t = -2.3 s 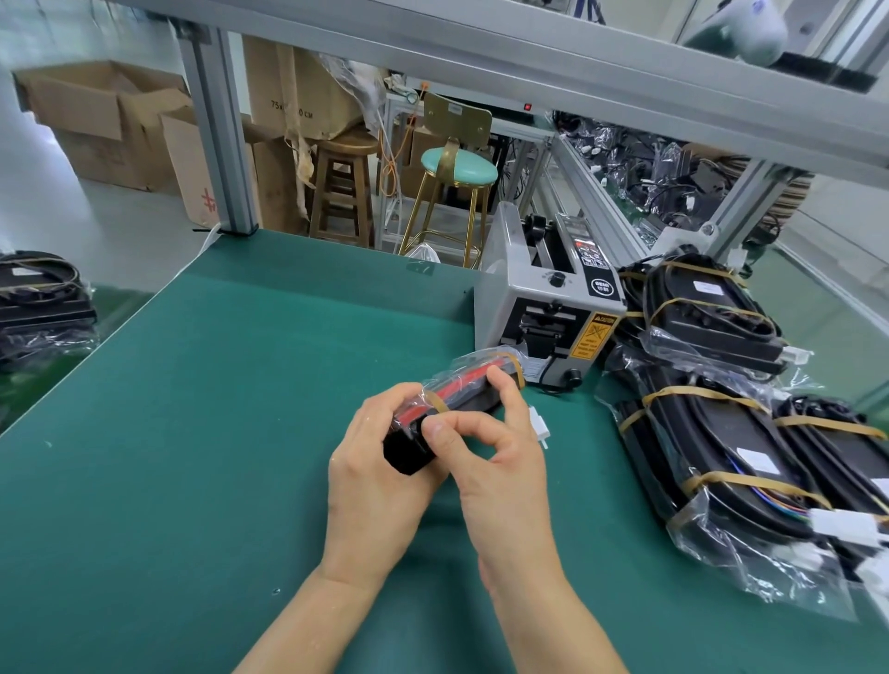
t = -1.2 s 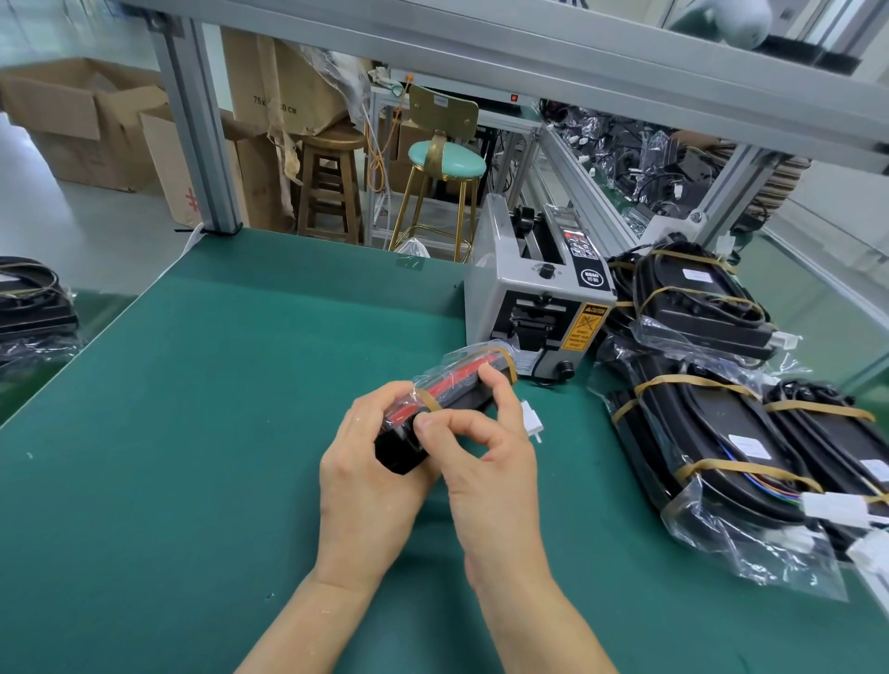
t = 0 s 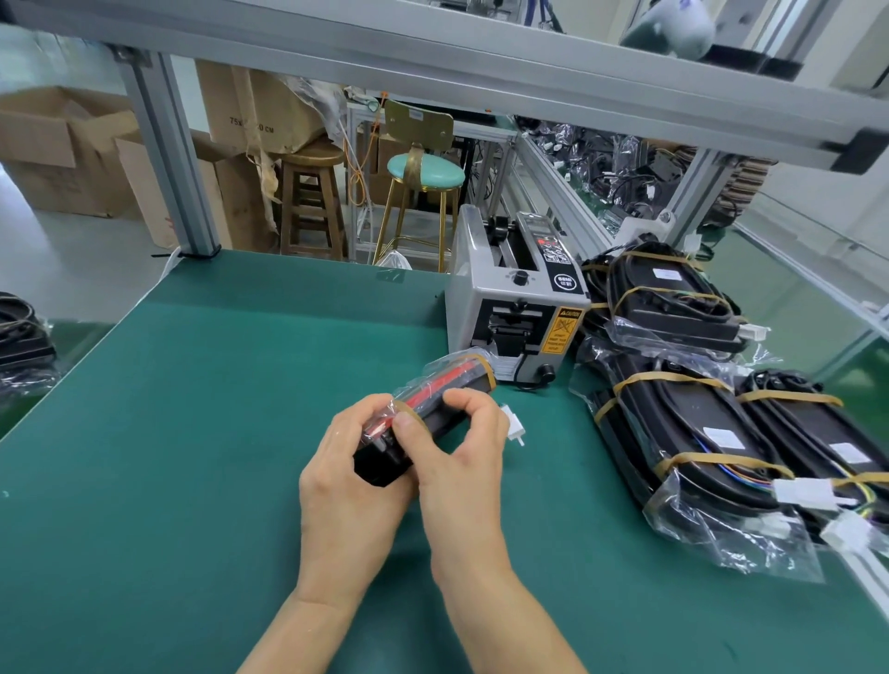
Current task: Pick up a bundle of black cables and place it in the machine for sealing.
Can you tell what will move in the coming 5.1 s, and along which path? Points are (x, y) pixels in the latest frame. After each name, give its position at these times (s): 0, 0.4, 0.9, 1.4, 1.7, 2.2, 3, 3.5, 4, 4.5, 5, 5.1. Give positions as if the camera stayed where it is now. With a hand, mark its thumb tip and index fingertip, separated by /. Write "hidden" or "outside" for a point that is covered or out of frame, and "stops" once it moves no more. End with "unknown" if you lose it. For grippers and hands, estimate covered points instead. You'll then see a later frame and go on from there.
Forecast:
black and red unit bundled with cable and rubber bands: (422, 414) (421, 412) (393, 432) (415, 425) (413, 436) (415, 441) (420, 416) (407, 406) stops
left hand: (420, 462)/(401, 405) (423, 463)/(400, 401) (387, 470)/(359, 367) (410, 381)/(402, 403) (391, 361)/(395, 369) (402, 364)/(403, 377) (422, 435)/(427, 373) (406, 430)/(414, 377) (407, 422)/(409, 371) stops
right hand: (385, 419)/(430, 394) (392, 426)/(438, 395) (458, 388)/(450, 387) (454, 409)/(447, 384) (445, 413)/(446, 397) (429, 391)/(443, 408) (480, 352)/(472, 373) (524, 319)/(527, 321) (479, 323)/(481, 333) (427, 382)/(420, 391) stops

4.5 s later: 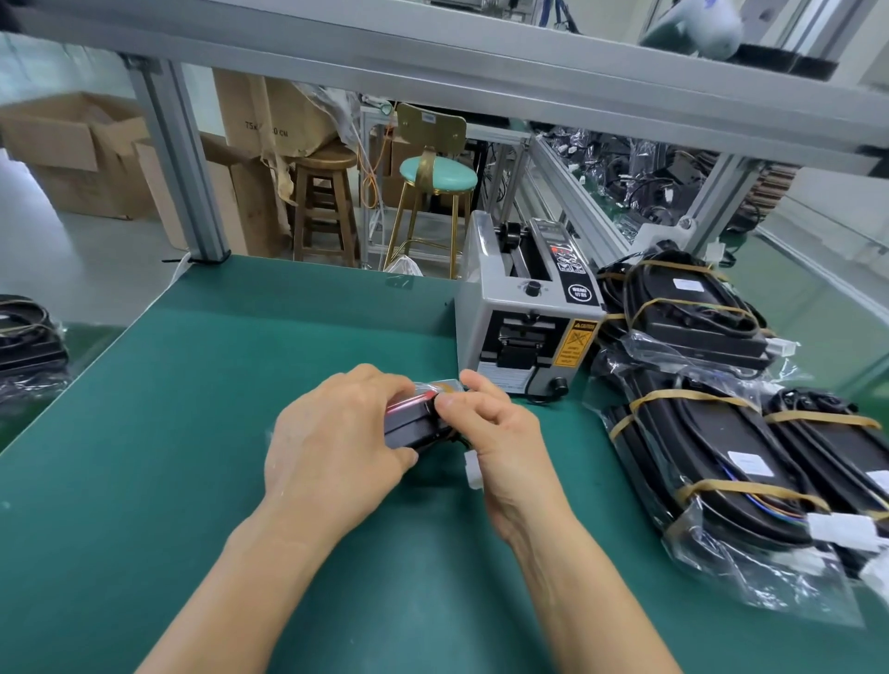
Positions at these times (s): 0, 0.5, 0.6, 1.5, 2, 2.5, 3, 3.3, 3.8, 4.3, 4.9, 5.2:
left hand: (410, 439)/(414, 388) (410, 439)/(414, 388) (410, 439)/(414, 388) (408, 387)/(416, 389) (425, 378)/(428, 392) (424, 380)/(429, 394) (433, 424)/(420, 391) (418, 440)/(416, 391) (419, 436)/(418, 394) (421, 425)/(417, 397) (409, 394)/(416, 390) (408, 393)/(417, 390)
right hand: (432, 399)/(425, 408) (432, 403)/(422, 409) (433, 404)/(423, 412) (426, 400)/(421, 408) (428, 399)/(441, 391) (431, 397)/(433, 399) (462, 398)/(457, 416) (433, 405)/(433, 428) (437, 407)/(444, 426) (431, 410)/(440, 430) (434, 404)/(438, 422) (432, 406)/(437, 421)

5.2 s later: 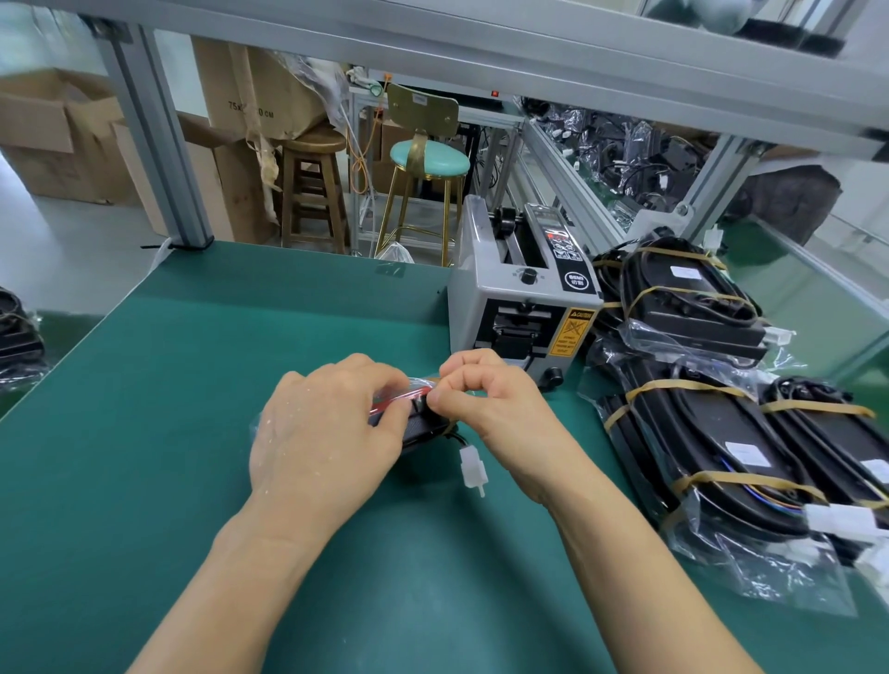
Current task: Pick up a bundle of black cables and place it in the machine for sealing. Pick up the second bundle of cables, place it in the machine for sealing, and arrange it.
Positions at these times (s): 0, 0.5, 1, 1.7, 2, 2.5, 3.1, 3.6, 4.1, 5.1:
black and red unit bundled with cable and rubber bands: (414, 420) (422, 419) (403, 408) (388, 425) (414, 463) (425, 481) (430, 453) (450, 399) (333, 329) (243, 276)
left hand: (400, 386)/(410, 382) (418, 391)/(411, 399) (429, 432)/(409, 385) (360, 477)/(356, 369) (356, 499)/(382, 376) (343, 532)/(380, 420) (391, 485)/(381, 391) (389, 469)/(403, 417) (261, 341)/(279, 337) (189, 275)/(171, 301)
right hand: (425, 399)/(430, 415) (444, 393)/(461, 374) (403, 398)/(435, 369) (471, 455)/(469, 332) (470, 415)/(461, 374) (502, 391)/(466, 381) (558, 411)/(582, 350) (471, 401)/(486, 347) (352, 312)/(399, 280) (350, 457)/(360, 384)

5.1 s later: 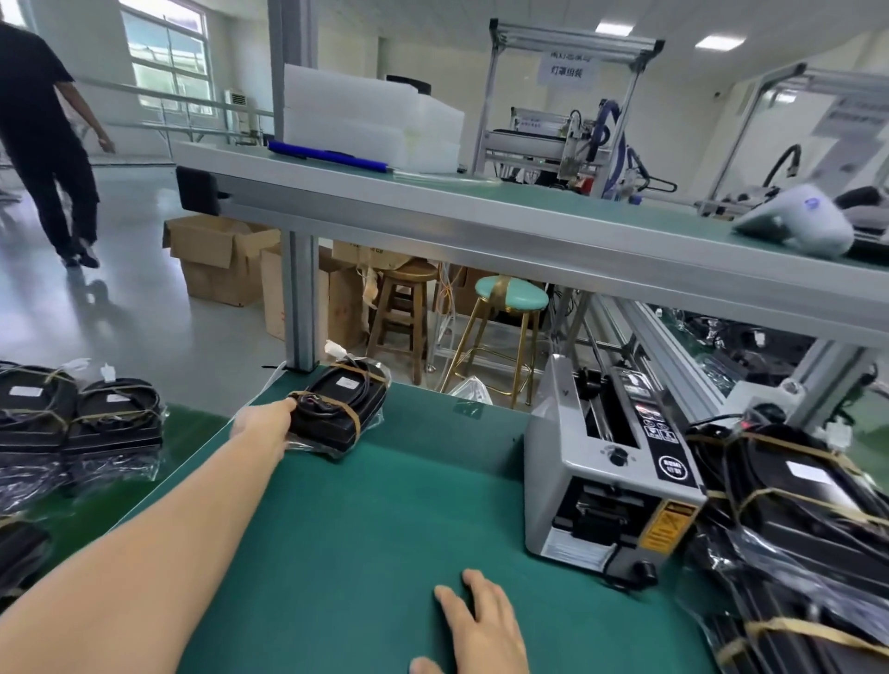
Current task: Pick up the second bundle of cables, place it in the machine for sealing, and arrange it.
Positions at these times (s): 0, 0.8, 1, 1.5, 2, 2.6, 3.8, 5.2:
black and red unit bundled with cable and rubber bands: (820, 500) (820, 500) (820, 500) (820, 500) (829, 509) (632, 650) (463, 665) (479, 601)
left hand: (295, 400)/(274, 420) (489, 569)/(509, 580) (533, 610)/(548, 613) outside outside/(765, 673) (565, 481)/(577, 478) outside/(499, 567) (469, 641)/(472, 546)
right hand: (409, 637)/(429, 544) (855, 543)/outside (866, 518)/outside outside (851, 495)/(865, 511) outside/(655, 605) (522, 637)/(475, 599) (622, 513)/(619, 520)

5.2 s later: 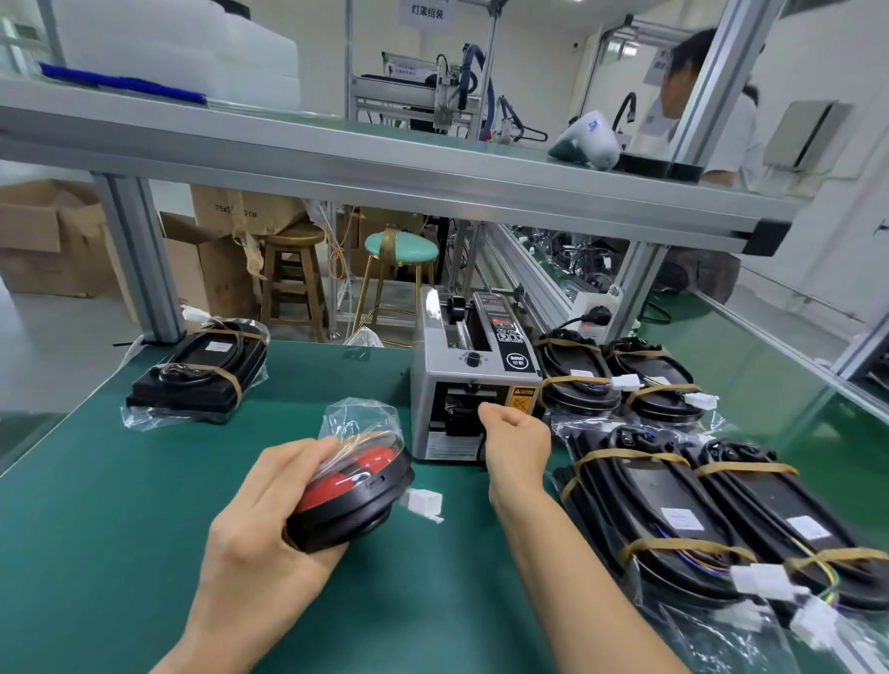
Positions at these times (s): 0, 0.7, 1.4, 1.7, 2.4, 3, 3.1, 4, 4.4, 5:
black and red unit bundled with cable and rubber bands: (350, 489) (347, 474) (350, 477) (351, 476) (354, 481) (353, 483) (351, 483) (385, 499) (368, 509) (330, 500)
left hand: (345, 523)/(339, 447) (356, 511)/(339, 429) (363, 507)/(341, 432) (360, 508)/(341, 430) (364, 509)/(345, 434) (366, 510)/(348, 433) (362, 513)/(347, 437) (267, 521)/(274, 426) (372, 546)/(377, 477) (334, 547)/(318, 469)
right hand: (481, 405)/(476, 408) (383, 449)/(385, 458) (379, 465)/(380, 480) (381, 466)/(380, 479) (386, 466)/(382, 482) (380, 459)/(396, 439) (373, 464)/(396, 436) (411, 517)/(394, 447) (392, 526)/(370, 457) (361, 518)/(342, 452)

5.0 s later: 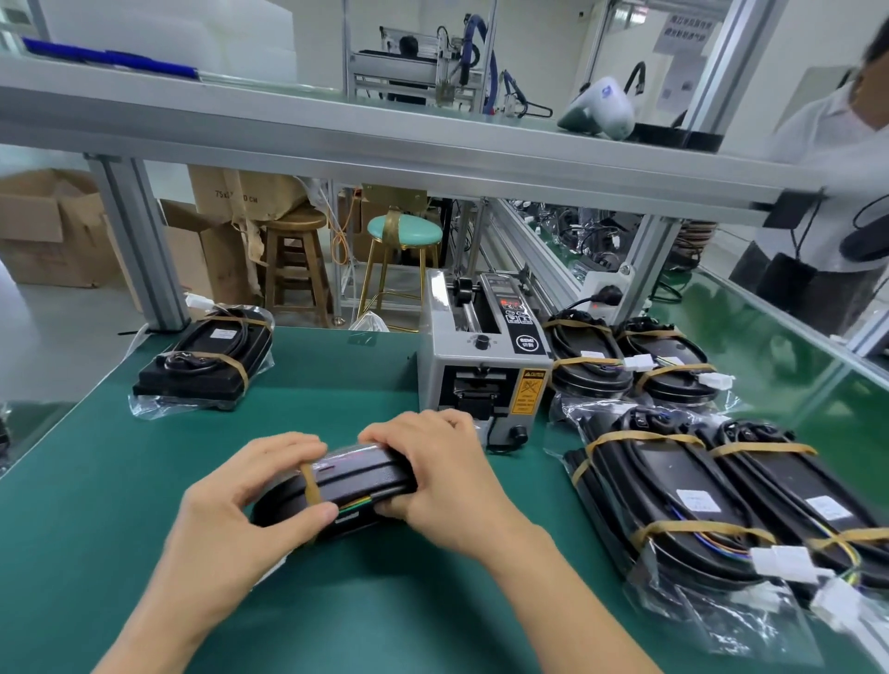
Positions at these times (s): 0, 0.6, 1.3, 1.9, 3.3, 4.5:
black and red unit bundled with cable and rubber bands: (340, 486) (354, 477) (359, 470) (345, 490) (344, 493) (374, 495)
left hand: (346, 533)/(328, 456) (343, 523)/(313, 467) (354, 520)/(323, 477) (368, 525)/(326, 484) (355, 524)/(325, 483) (408, 528)/(421, 418)
right hand: (372, 503)/(351, 439) (494, 395)/(486, 413) (410, 418)/(412, 419) (341, 491)/(336, 499) (336, 490)/(365, 442) (423, 433)/(419, 443)

